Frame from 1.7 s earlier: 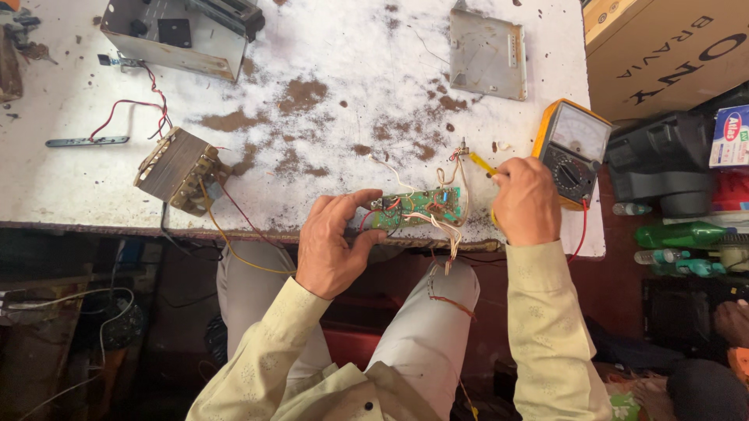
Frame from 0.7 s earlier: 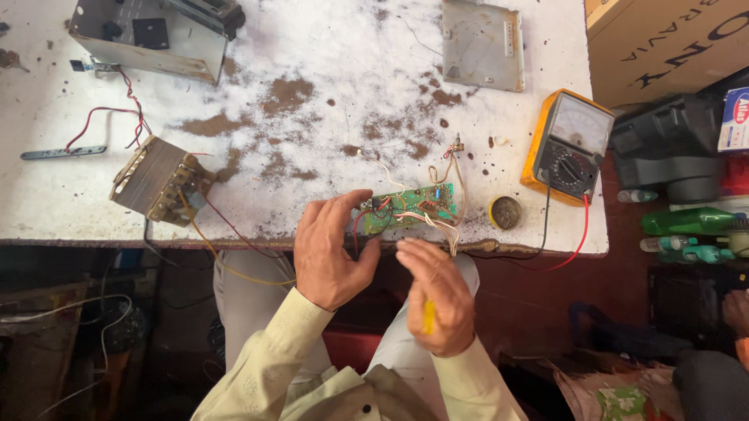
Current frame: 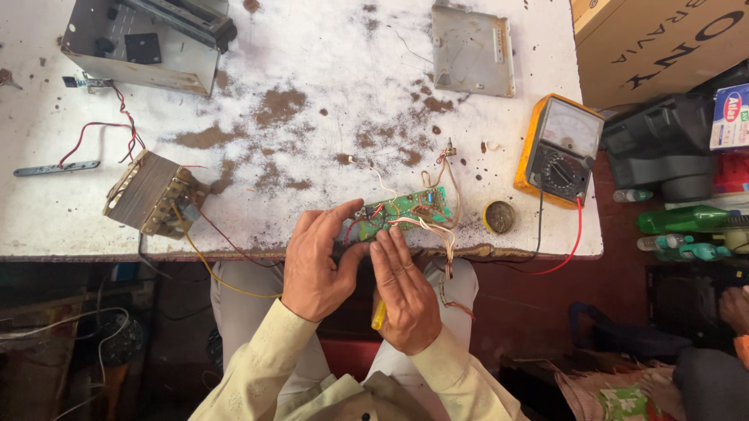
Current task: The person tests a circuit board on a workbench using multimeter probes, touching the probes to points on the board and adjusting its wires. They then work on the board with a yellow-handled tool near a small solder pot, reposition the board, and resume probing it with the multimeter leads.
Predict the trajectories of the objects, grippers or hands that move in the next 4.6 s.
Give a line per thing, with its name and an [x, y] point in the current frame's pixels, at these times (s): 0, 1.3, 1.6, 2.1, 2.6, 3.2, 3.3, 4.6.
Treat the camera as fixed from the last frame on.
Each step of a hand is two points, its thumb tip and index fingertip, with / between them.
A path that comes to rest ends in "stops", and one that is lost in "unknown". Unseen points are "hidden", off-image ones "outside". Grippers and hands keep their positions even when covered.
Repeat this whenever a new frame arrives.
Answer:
green circuit board with wires: [396, 215] [398, 215] [400, 221] [407, 234] [400, 234] stops
yellow screwdriver: [379, 311] [375, 308] [429, 310] [523, 272] [483, 266] [480, 275] [480, 276] [495, 252]
left hand: [363, 246]/[358, 200] [360, 246]/[358, 199] [365, 252]/[360, 205] [374, 257]/[369, 227] [358, 259]/[362, 257] [362, 264]/[354, 264] [362, 264]/[354, 265] [353, 262]/[343, 266]
right hand: [387, 278]/[380, 242] [391, 286]/[377, 239] [421, 276]/[408, 248] [498, 240]/[482, 229] [444, 238]/[444, 226] [440, 247]/[445, 241] [440, 247]/[445, 241] [488, 241]/[466, 233]

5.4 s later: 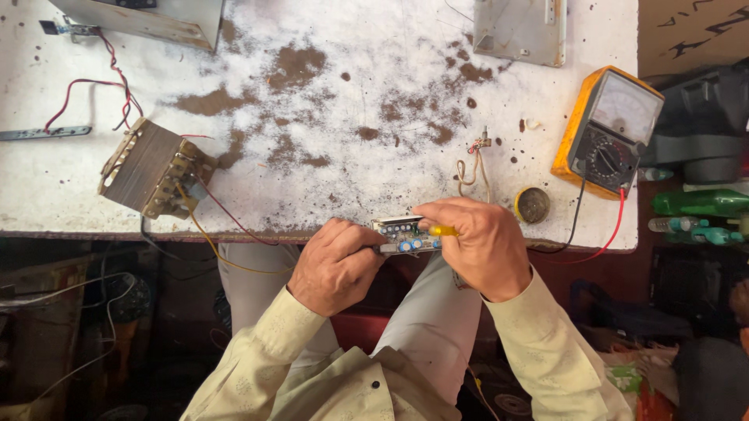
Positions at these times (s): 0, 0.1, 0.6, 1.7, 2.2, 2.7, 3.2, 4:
green circuit board with wires: [415, 234] [416, 235] [425, 233] [430, 218] [427, 223] [424, 224] [425, 224] [416, 219]
yellow screwdriver: [440, 230] [441, 232] [494, 218] [523, 205] [522, 206] [523, 208] [588, 222] [525, 268]
left hand: [380, 258]/[368, 263] [380, 258]/[368, 263] [382, 261]/[379, 256] [386, 197]/[382, 198] [400, 261]/[386, 196] [392, 257]/[392, 209] [390, 250]/[383, 201] [390, 245]/[376, 199]
right hand: [448, 227]/[418, 206] [448, 228]/[418, 207] [459, 214]/[456, 186] [479, 201]/[478, 189] [476, 201]/[474, 195] [478, 204]/[475, 196] [597, 222]/[560, 204] [503, 255]/[498, 244]

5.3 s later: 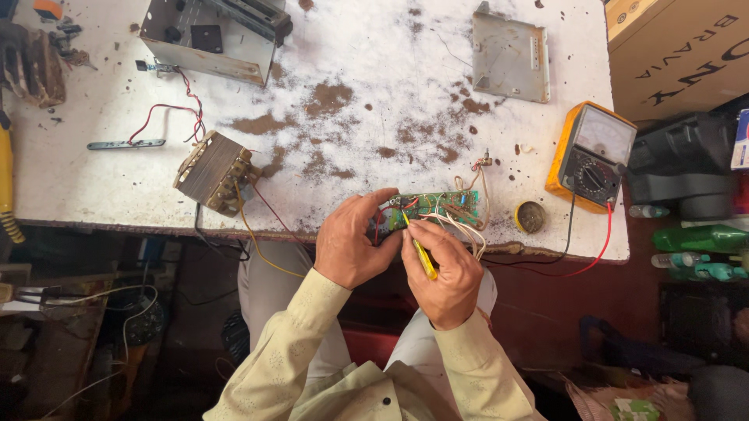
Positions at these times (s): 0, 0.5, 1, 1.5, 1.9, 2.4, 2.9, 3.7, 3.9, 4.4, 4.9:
yellow screwdriver: [420, 249] [424, 246] [455, 250] [577, 240] [550, 226] [540, 220] [516, 179] [507, 176] stops
left hand: [398, 231]/[394, 191] [400, 231]/[394, 190] [406, 232]/[395, 190] [407, 232]/[394, 189] [407, 232]/[396, 190] [406, 230]/[394, 183] [398, 229]/[393, 183] [398, 227]/[406, 208] [412, 240]/[401, 222] [411, 231]/[399, 237] [413, 256]/[401, 252]
right hand: [407, 236]/[415, 224] [409, 236]/[418, 222] [446, 239]/[455, 230] [562, 228]/[566, 217] [528, 230]/[548, 204] [524, 209]/[528, 191] [505, 186]/[513, 165] [475, 216]/[481, 205] [475, 220]/[486, 215] [469, 235]/[474, 225] [552, 264]/[565, 262]

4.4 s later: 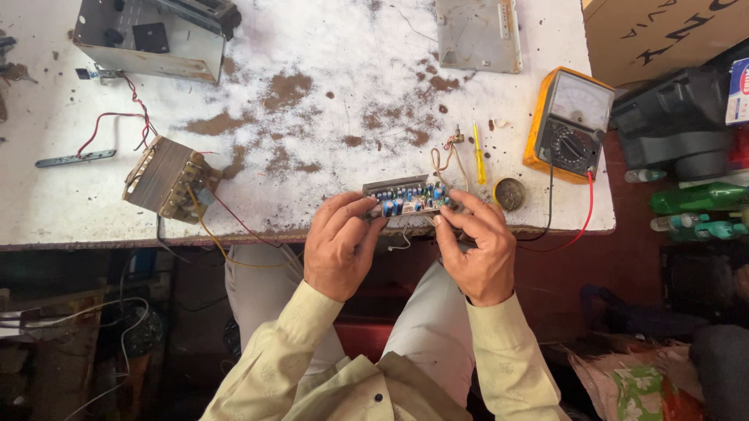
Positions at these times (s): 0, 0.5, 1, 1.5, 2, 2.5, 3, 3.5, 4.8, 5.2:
green circuit board with wires: [406, 198] [410, 200] [410, 200] [410, 200] [410, 200] [410, 200] [410, 200] [410, 200] [404, 186] [396, 179]
black multimeter probe: hidden hidden hidden [538, 329] [668, 309] [391, 271] [329, 216] [335, 207] [342, 211] [344, 208]
red multimeter probe: hidden hidden hidden hidden hidden hidden hidden [535, 323] [451, 172] [437, 165]
left hand: [379, 221]/[366, 229] [381, 247]/[366, 244] [437, 324]/[446, 308] [466, 343]/[483, 330] [479, 340]/[503, 323] [391, 275]/[402, 259] [334, 215]/[339, 204] [357, 202]/[356, 200] [364, 205]/[361, 203] [362, 201]/[358, 192]
right hand: [440, 220]/[444, 209] [532, 241]/[546, 238] [495, 257]/[493, 257] [530, 316]/[534, 324] [658, 336]/[655, 323] [545, 289]/[567, 273] [510, 252]/[515, 252] [517, 306]/[515, 319] [453, 170]/[447, 169] [427, 161]/[430, 163]

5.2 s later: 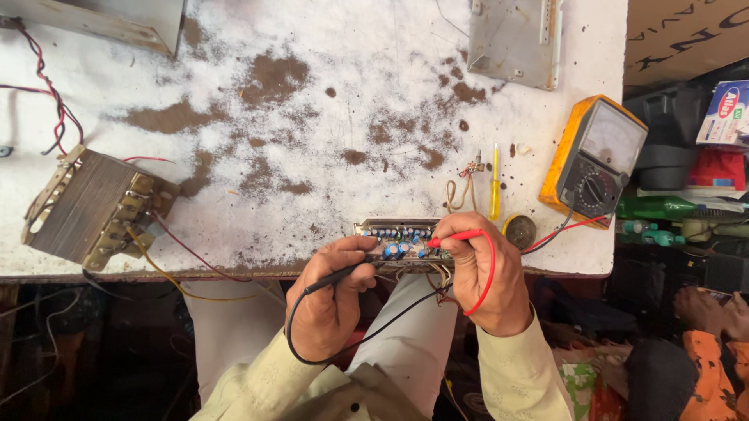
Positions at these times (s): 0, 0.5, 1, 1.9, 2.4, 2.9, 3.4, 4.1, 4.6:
green circuit board with wires: [404, 241] [403, 243] [392, 246] [396, 258] [407, 260] [408, 263] [398, 260] [408, 260] [403, 254]
black multimeter probe: [339, 274] [334, 276] [325, 275] [326, 281] [328, 283] [330, 282] [320, 279] [326, 279] [342, 292]
red multimeter probe: [456, 237] [450, 240] [451, 243] [451, 239] [452, 247] [452, 246] [450, 246] [461, 242] [436, 248]
left hand: [361, 266]/[358, 255] [358, 269]/[354, 258] [352, 265]/[343, 263] [354, 272]/[352, 263] [355, 274]/[353, 273] [351, 273]/[352, 269] [346, 266]/[342, 266] [351, 271]/[350, 267] [355, 277]/[354, 271]
right hand: [446, 232]/[447, 230] [442, 235]/[441, 234] [444, 250]/[446, 242] [463, 260]/[443, 242] [445, 247]/[448, 244] [445, 246]/[446, 246] [444, 255]/[449, 251] [456, 243]/[449, 239] [441, 247]/[431, 241]

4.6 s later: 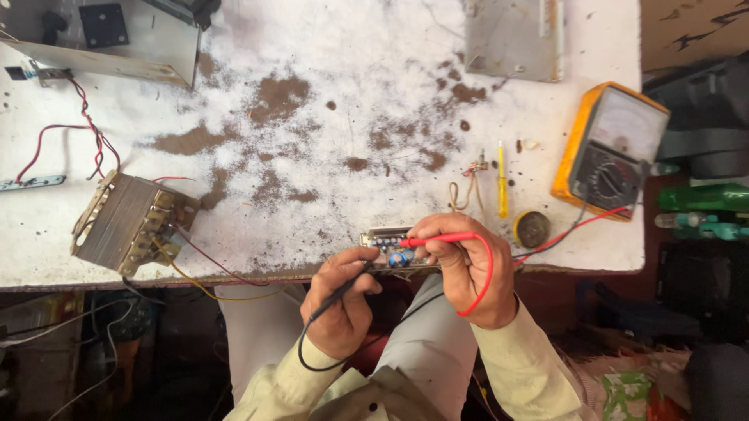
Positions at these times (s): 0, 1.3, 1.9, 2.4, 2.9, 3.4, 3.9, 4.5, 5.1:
green circuit board with wires: [404, 249] [400, 217] [395, 220] [374, 250] [379, 251] [409, 261] [414, 276] [418, 279] [420, 246]
black multimeter probe: [344, 287] [369, 243] hidden hidden [339, 274] [324, 312] [527, 410] [592, 342] hidden
red multimeter probe: [431, 240] [418, 205] [403, 207] [400, 224] [405, 228] [555, 310] [549, 398] [606, 354] hidden
left hand: [357, 271]/[355, 265] [380, 253]/[357, 240] [378, 265]/[348, 240] [391, 258]/[378, 246] [351, 264]/[342, 257] [344, 299]/[342, 290] outside/[509, 401] [384, 305]/[387, 263] [386, 255]/[372, 249]
right hand: [434, 238]/[426, 233] [421, 198]/[422, 201] [400, 199]/[403, 199] [389, 229]/[395, 215] [402, 232]/[401, 225] [593, 313]/[574, 328] outside/[536, 403] [589, 347]/[598, 333] [579, 342]/[584, 330]

